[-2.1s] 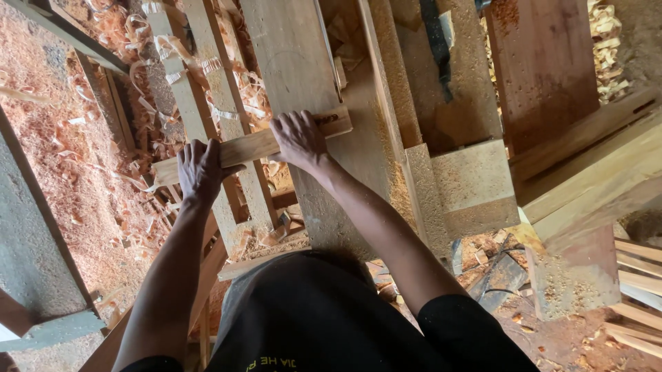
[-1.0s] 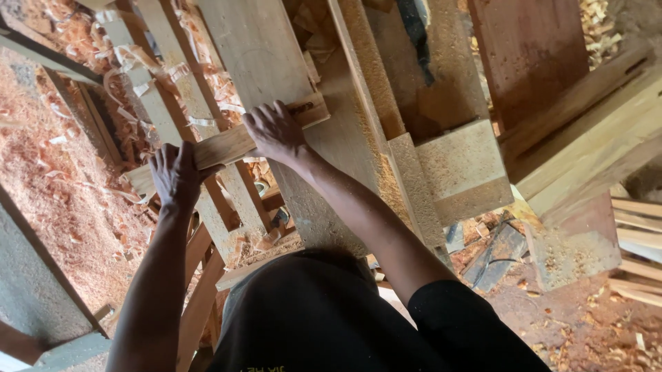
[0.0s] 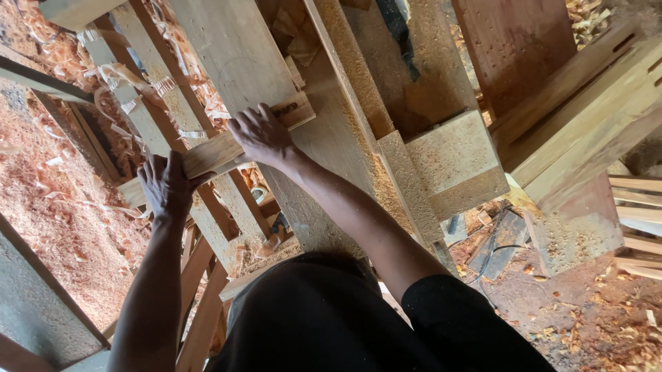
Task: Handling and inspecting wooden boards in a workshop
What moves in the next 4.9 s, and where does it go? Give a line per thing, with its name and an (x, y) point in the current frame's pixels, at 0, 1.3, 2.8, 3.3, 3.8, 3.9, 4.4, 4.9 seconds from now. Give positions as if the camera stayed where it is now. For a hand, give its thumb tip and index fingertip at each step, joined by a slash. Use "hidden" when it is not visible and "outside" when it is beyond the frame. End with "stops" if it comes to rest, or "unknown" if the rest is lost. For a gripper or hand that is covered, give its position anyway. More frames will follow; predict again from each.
wooden board with a dark mortise slot: (217, 151) (215, 145) (212, 137) (214, 136) (209, 132) (209, 132) (200, 130) (200, 127)
left hand: (211, 177)/(177, 161) (209, 171)/(176, 154) (206, 165)/(172, 147) (206, 162)/(174, 146) (204, 162)/(172, 146) (203, 161)/(171, 144) (200, 159)/(169, 138) (198, 157)/(166, 134)
right hand: (236, 159)/(236, 124) (235, 152)/(233, 118) (230, 143)/(230, 109) (230, 144)/(231, 108) (227, 141)/(227, 107) (226, 141)/(227, 106) (217, 139)/(223, 100) (218, 136)/(222, 98)

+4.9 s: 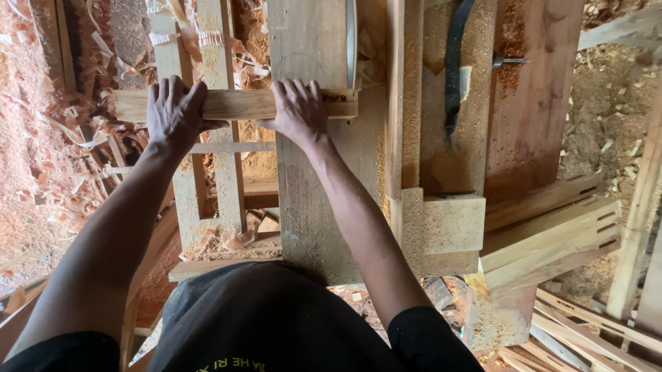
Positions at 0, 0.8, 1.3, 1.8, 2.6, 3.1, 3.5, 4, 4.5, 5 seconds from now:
wooden board with a dark mortise slot: (237, 104) (236, 99) (235, 96) (235, 94) (234, 89) (234, 87) (220, 169) (240, 246) outside outside
left hand: (217, 130)/(199, 95) (216, 125)/(199, 89) (217, 121)/(198, 84) (219, 119)/(198, 77) (215, 114)/(197, 75) (215, 112)/(195, 75) (193, 200)/(174, 169) (251, 312)/(223, 297) outside/(257, 368) outside
right hand: (253, 122)/(274, 89) (256, 116)/(274, 85) (254, 115)/(275, 81) (247, 117)/(276, 70) (253, 104)/(273, 73) (258, 104)/(271, 69) (245, 181)/(238, 146) (270, 324)/(277, 319) outside outside

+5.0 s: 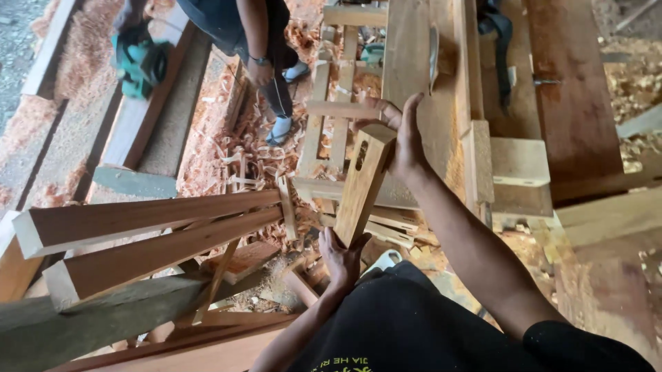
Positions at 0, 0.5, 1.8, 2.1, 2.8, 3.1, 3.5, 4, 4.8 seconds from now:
wooden board with a dark mortise slot: (361, 189) (442, 205) (628, 178) (607, 188) hidden hidden hidden hidden (612, 192)
wooden board with a slot at one end: hidden hidden hidden hidden hidden (373, 220) (367, 218) (353, 220) (336, 231)
left hand: (370, 239)/(340, 235) (393, 218)/(395, 201) (462, 282)/(449, 267) (434, 297)/(418, 283) (370, 291)/(360, 286) (327, 262)/(321, 258) (310, 249)/(305, 246) (321, 260)/(316, 258) (341, 264)/(322, 248)
right hand: (428, 96)/(371, 101) (572, 162)/(534, 168) (606, 164)/(650, 190) (592, 176)/(642, 188) (442, 255)/(449, 239) (365, 251)/(370, 245) (368, 227)/(375, 211) (369, 237)/(367, 224) (370, 158)/(363, 142)

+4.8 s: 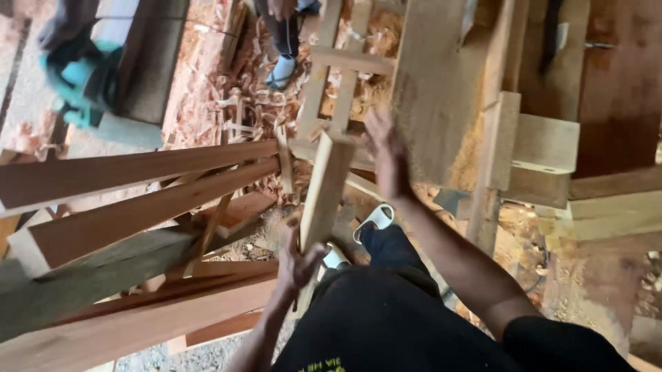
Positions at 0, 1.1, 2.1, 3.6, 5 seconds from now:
wooden board with a slot at one end: (323, 207) (370, 96) (372, 64) (380, 34) (377, 35)
left hand: (325, 238)/(307, 219) (349, 110)/(354, 103) (340, 88)/(342, 52) (351, 53)/(343, 26) (351, 51)/(339, 23)
right hand: (366, 136)/(361, 110) (399, 135)/(398, 120) (368, 77)/(386, 61) (383, 55)/(402, 33) (369, 59)/(398, 23)

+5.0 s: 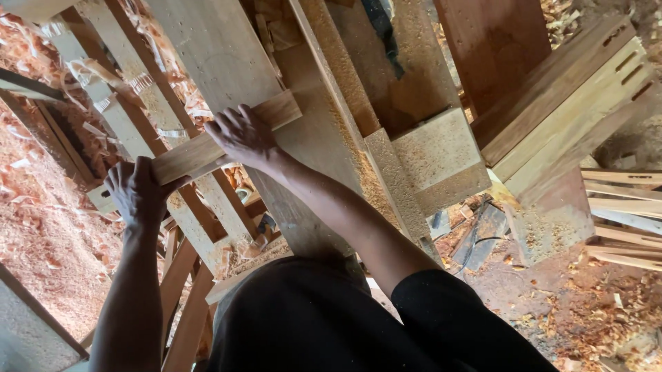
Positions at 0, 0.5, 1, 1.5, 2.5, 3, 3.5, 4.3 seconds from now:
wooden board with a slot at one end: (198, 154) (197, 151) (196, 147) (193, 143) (193, 138) (193, 137) stops
left hand: (189, 179)/(149, 169) (189, 176)/(149, 166) (183, 176)/(148, 161) (183, 167)/(146, 152) (182, 167)/(146, 153) (184, 165)/(146, 151) stops
right hand: (214, 167)/(208, 118) (216, 164)/(209, 116) (216, 156)/(212, 119) (212, 153)/(209, 115) (212, 149)/(210, 111) (211, 147)/(209, 110) (211, 145)/(207, 107) (210, 143)/(207, 105)

